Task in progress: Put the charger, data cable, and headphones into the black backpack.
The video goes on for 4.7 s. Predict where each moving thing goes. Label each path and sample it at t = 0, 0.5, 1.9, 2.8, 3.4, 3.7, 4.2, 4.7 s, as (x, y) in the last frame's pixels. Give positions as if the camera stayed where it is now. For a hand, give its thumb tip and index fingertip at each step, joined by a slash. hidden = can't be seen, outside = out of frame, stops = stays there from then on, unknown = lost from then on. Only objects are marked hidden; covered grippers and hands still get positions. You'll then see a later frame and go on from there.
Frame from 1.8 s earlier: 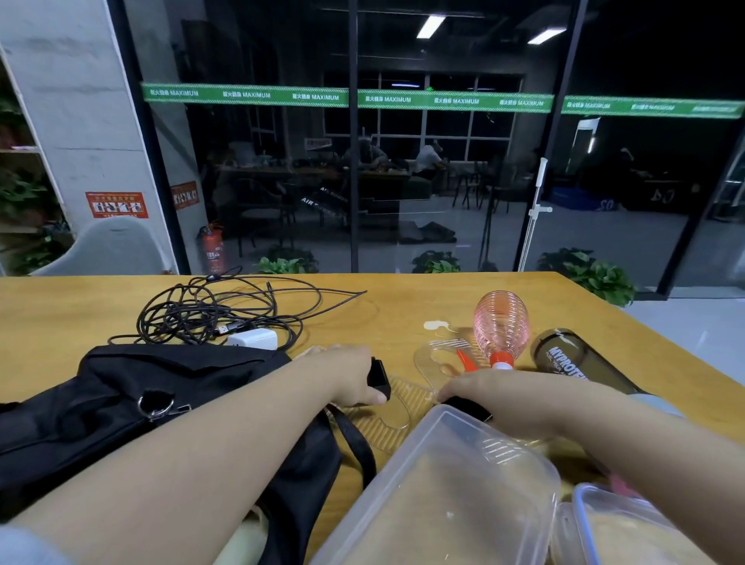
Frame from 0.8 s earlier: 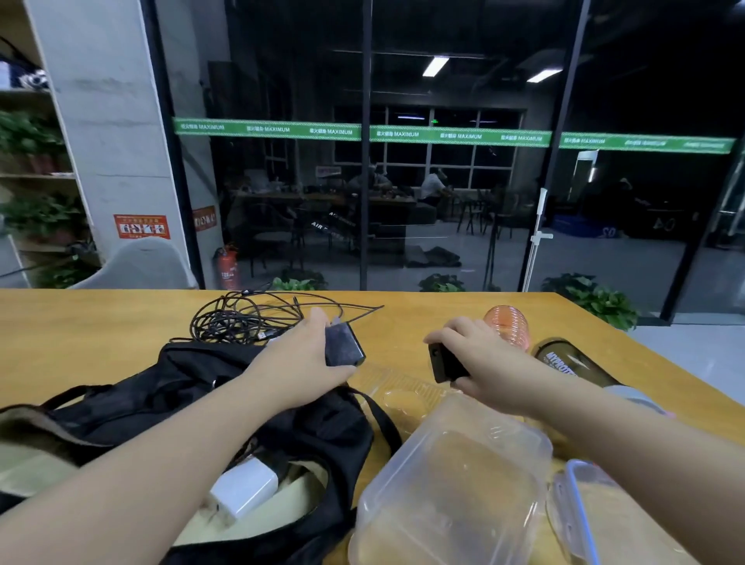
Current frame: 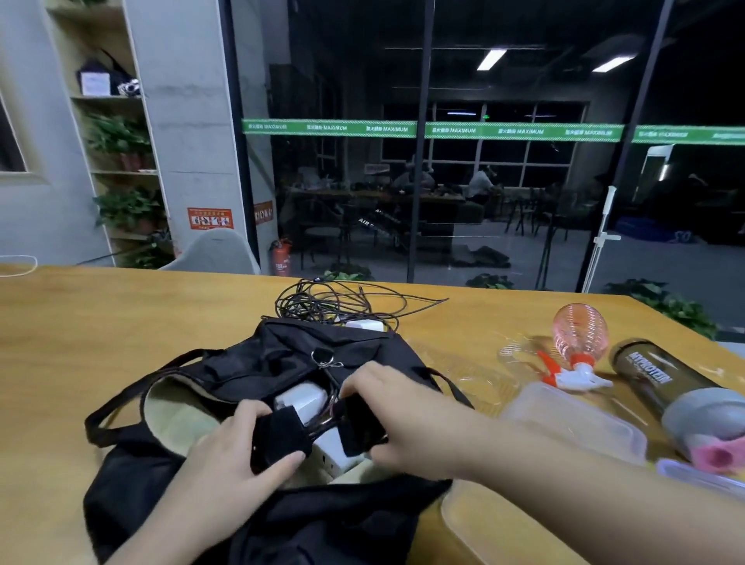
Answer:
black backpack: (274, 443) (274, 443) (291, 445) (283, 442) (288, 431) (289, 432) (300, 436) (300, 439)
small black charger block: (279, 436) (259, 440) hidden hidden hidden hidden hidden hidden
white charger cube: (365, 325) (365, 325) (365, 325) (365, 325) (365, 325) (351, 329) (361, 314) (340, 330)
left hand: (302, 460)/(274, 421) (278, 447)/(295, 424) (325, 483)/(352, 447) (361, 378)/(355, 340) (317, 358)/(309, 329) (337, 371)/(308, 328) (334, 390)/(321, 333) (283, 372)/(299, 343)
right hand: (367, 439)/(336, 391) (354, 441)/(347, 402) (417, 370)/(382, 355) (374, 395)/(366, 390) (364, 306)/(361, 303) (341, 330)/(357, 313) (357, 315)/(368, 300) (330, 336)/(333, 315)

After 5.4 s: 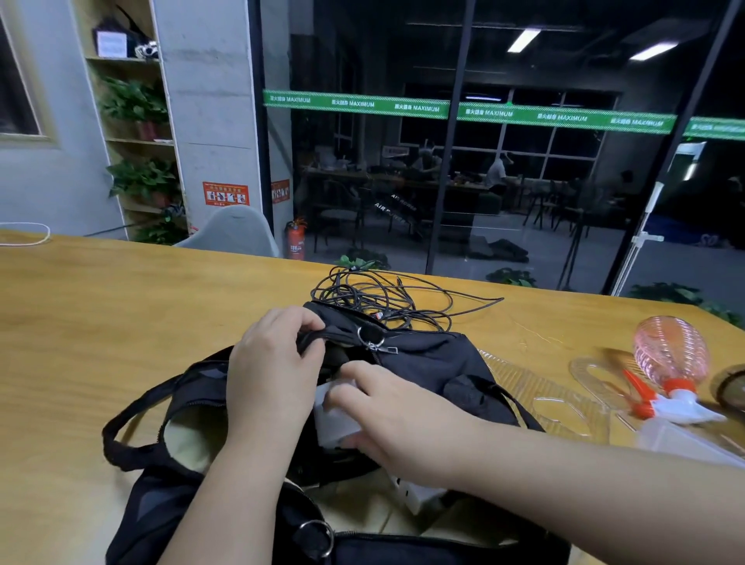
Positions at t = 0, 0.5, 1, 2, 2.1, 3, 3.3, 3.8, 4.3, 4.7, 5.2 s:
black backpack: (332, 443) (327, 437) (341, 434) (317, 410) (311, 407) (289, 421) (289, 414) (290, 409) (294, 409) (293, 407) (331, 394)
white charger cube: (335, 414) (333, 388) hidden hidden hidden hidden hidden hidden hidden hidden hidden
tangled black cables: (375, 298) (375, 298) (375, 298) (375, 298) (375, 298) (352, 296) (345, 295) (345, 297) (342, 296) (341, 296) (355, 246)
left hand: (313, 342)/(319, 329) (315, 346)/(323, 332) (347, 367)/(355, 322) (349, 345)/(348, 327) (349, 344)/(348, 326) (349, 367)/(350, 352) (348, 362)/(350, 351) (351, 365)/(355, 351) (357, 367)/(357, 350) (359, 367)/(358, 349) (363, 365)/(360, 340)
right hand: (346, 430)/(336, 399) (357, 412)/(352, 414) (379, 380)/(369, 388) (336, 297)/(373, 246) (329, 305)/(368, 257) (358, 328)/(379, 313) (353, 324)/(360, 311) (362, 324)/(369, 308) (362, 325)/(368, 324) (362, 323)/(368, 321) (389, 251)/(389, 250)

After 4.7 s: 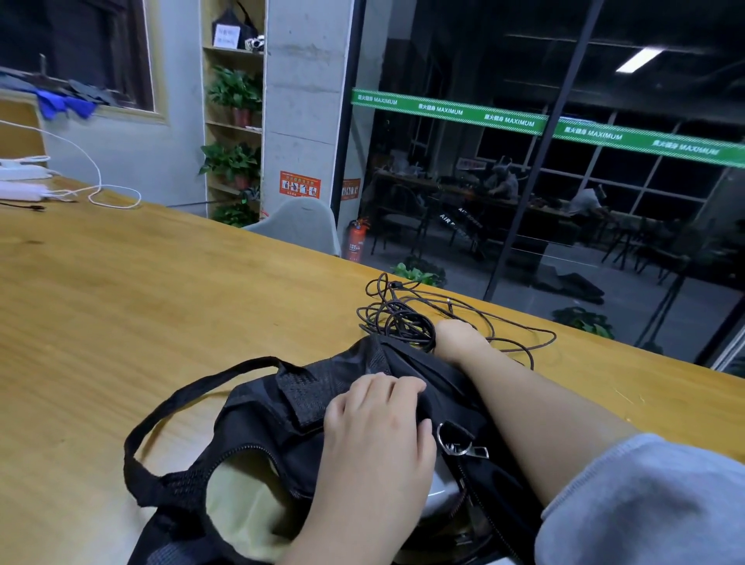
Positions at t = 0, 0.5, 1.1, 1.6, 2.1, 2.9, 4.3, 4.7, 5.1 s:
black backpack: (343, 460) (391, 453) (426, 450) (414, 481) (423, 520) (395, 562) outside outside outside
tangled black cables: (407, 317) (446, 259) hidden hidden hidden hidden hidden hidden hidden
left hand: (434, 429)/(434, 401) (439, 427)/(438, 391) (443, 412)/(439, 391) (408, 460)/(419, 417) (298, 473)/(343, 511) (256, 448)/(335, 377) (290, 399)/(304, 314) (230, 350)/(317, 293) (233, 353)/(291, 273)
right hand: (427, 353)/(434, 351) (479, 278)/(480, 276) (676, 147)/(667, 151) outside unknown

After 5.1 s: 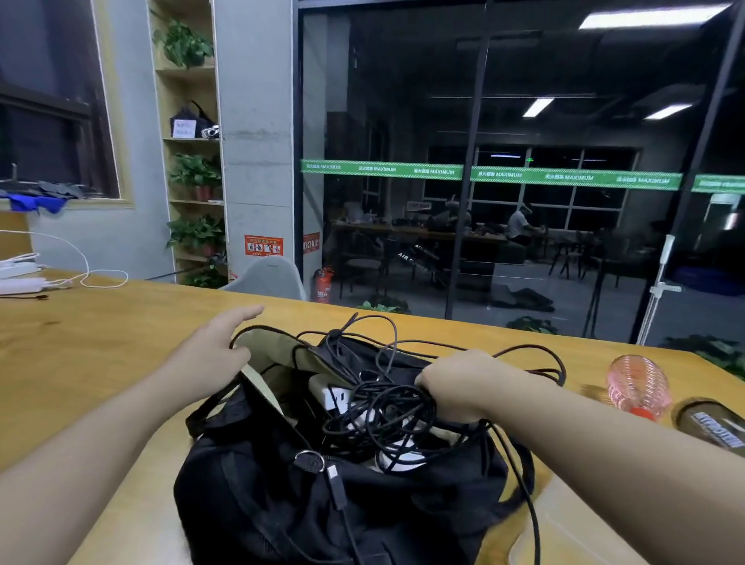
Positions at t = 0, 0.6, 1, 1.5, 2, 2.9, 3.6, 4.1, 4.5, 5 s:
black backpack: (338, 466) (330, 458) (339, 481) (339, 481) (339, 481) (339, 484) (340, 484) (337, 492) stops
tangled black cables: (378, 405) (342, 391) (337, 402) (357, 405) (381, 423) (374, 426) (347, 422) (361, 424) (354, 429) (371, 411)
left hand: (238, 345)/(264, 302) (266, 337)/(284, 333) (335, 449)/(355, 408) (342, 443)/(360, 428) (342, 476)/(360, 429) (308, 500)/(314, 479) (321, 503)/(321, 494) (347, 492)/(358, 486) (333, 474)/(344, 465) (341, 476)/(355, 464)
right hand: (436, 391)/(430, 395) (375, 363)/(348, 347) (354, 427)/(354, 386) (384, 530)/(365, 479) outside (431, 399)/(433, 432) (363, 390)/(352, 390) (349, 414)/(332, 404) (351, 415)/(305, 402) (401, 368)/(413, 384)

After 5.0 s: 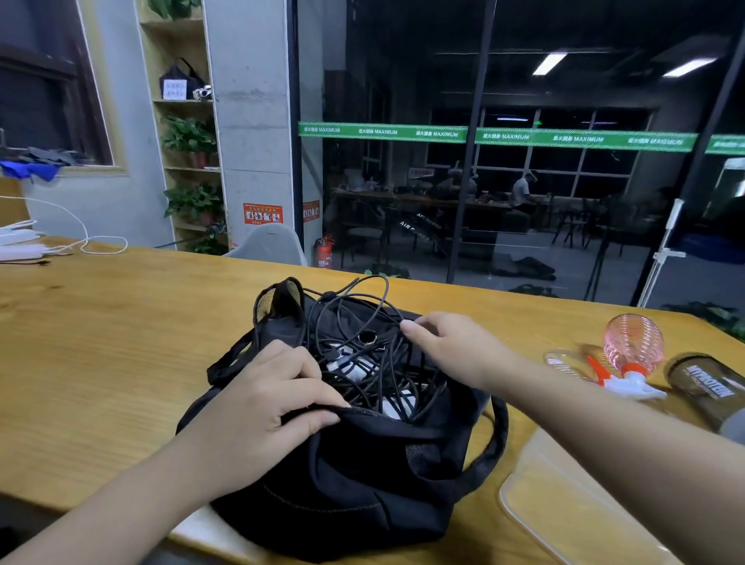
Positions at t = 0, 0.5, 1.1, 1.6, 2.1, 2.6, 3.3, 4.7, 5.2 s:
black backpack: (338, 431) (340, 422) (344, 421) (354, 417) (337, 421) (341, 416) (349, 410) (344, 420) (343, 425)
tangled black cables: (370, 361) (365, 339) (374, 350) (372, 362) (379, 346) (396, 366) (425, 351) (461, 402) (465, 414)
left hand: (341, 414)/(354, 405) (350, 387)/(365, 383) (373, 332)/(345, 268) (367, 275)/(330, 273) (369, 274)/(339, 299) (367, 379)/(340, 381) (416, 351)/(424, 319) (419, 396)/(419, 352) (406, 412)/(422, 371)
right hand: (400, 320)/(411, 337) (343, 392)/(338, 415) (351, 412)/(372, 436) (405, 347)/(397, 352) (407, 374)/(417, 367) (445, 303)/(449, 321) (453, 294)/(457, 311) (486, 456)/(450, 452) (473, 457)/(458, 449)

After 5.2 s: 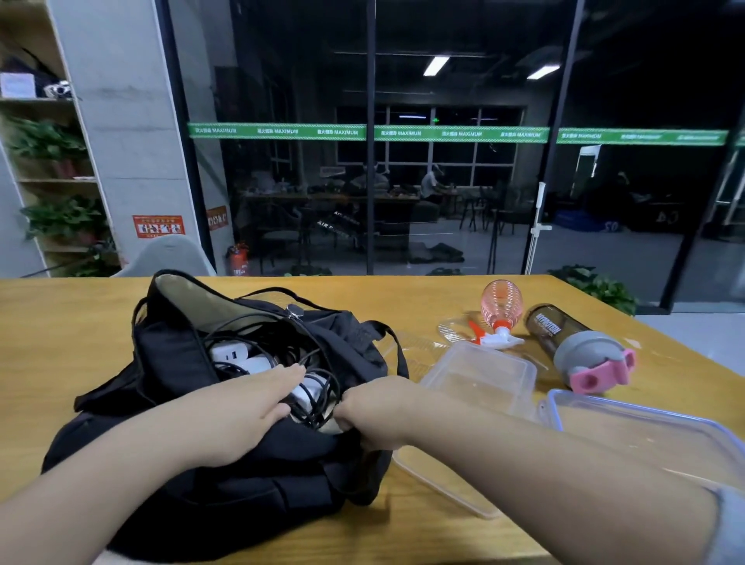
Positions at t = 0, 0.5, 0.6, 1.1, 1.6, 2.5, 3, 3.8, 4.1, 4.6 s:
black backpack: (239, 425) (231, 423) (235, 419) (222, 423) (229, 418) (248, 393) (230, 389) (234, 397) (233, 393) (237, 388)
left hand: (295, 398)/(311, 357) (305, 408)/(321, 387) (300, 396)/(317, 378) (279, 371)/(257, 372) (242, 298)/(236, 318) (279, 318)/(292, 316) (279, 299)/(285, 297) (302, 329)/(299, 301) (294, 319)/(291, 313) (289, 293)/(286, 301)
right hand: (364, 425)/(353, 421) (343, 394)/(333, 391) (338, 394)/(328, 391) (329, 359)/(323, 360) (322, 312)/(312, 311) (314, 272)/(320, 301) (281, 292)/(285, 301) (295, 305)/(296, 315) (297, 308)/(296, 313) (317, 297)/(315, 304)

